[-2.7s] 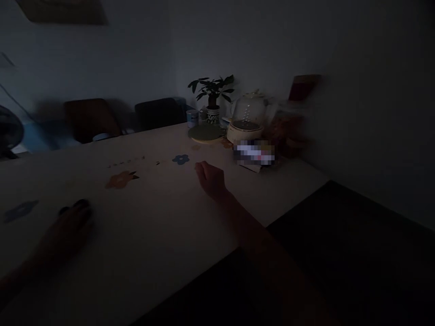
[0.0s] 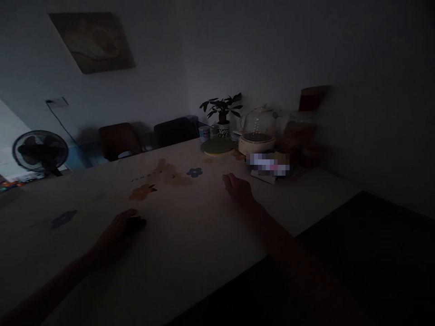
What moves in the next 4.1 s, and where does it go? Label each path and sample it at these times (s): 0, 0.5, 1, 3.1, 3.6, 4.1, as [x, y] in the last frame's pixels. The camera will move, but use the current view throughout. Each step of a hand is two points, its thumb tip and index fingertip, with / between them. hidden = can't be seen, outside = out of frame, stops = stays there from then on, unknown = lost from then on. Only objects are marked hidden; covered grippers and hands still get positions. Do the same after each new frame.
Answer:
dark cleaning cloth: [135, 225] [142, 205] [149, 184] hidden hidden hidden

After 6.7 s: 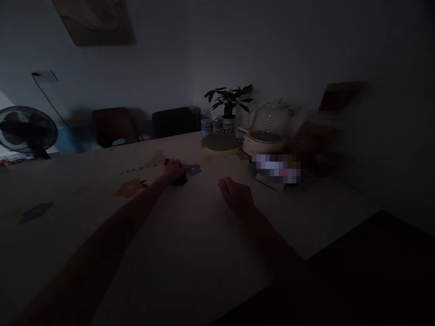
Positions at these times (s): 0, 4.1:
dark cleaning cloth: [179, 177] outside
left hand: [186, 173]/[184, 167] outside/[10, 315]
right hand: [219, 180]/[221, 187] [231, 180]/[228, 185]

